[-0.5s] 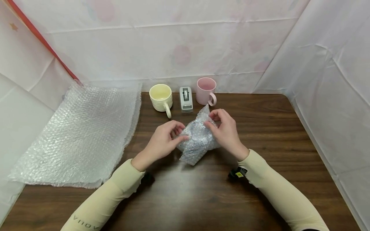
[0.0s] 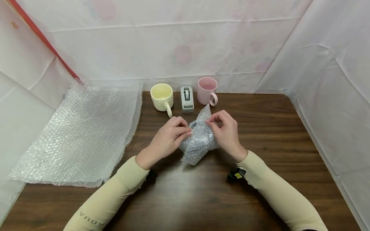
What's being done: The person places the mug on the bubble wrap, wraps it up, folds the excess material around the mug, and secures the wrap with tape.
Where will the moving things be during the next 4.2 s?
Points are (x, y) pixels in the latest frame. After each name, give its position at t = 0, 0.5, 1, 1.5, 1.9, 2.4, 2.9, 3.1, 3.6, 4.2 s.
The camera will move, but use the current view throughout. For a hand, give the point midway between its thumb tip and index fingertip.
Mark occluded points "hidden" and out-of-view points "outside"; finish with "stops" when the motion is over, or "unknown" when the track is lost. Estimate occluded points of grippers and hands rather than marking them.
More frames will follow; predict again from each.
left hand: (187, 134) (189, 132) (186, 128) (192, 134) (194, 135) (194, 135) (189, 130) (189, 131) (190, 132) (195, 136)
right hand: (203, 121) (201, 121) (200, 121) (198, 121) (200, 121) (197, 144) stops

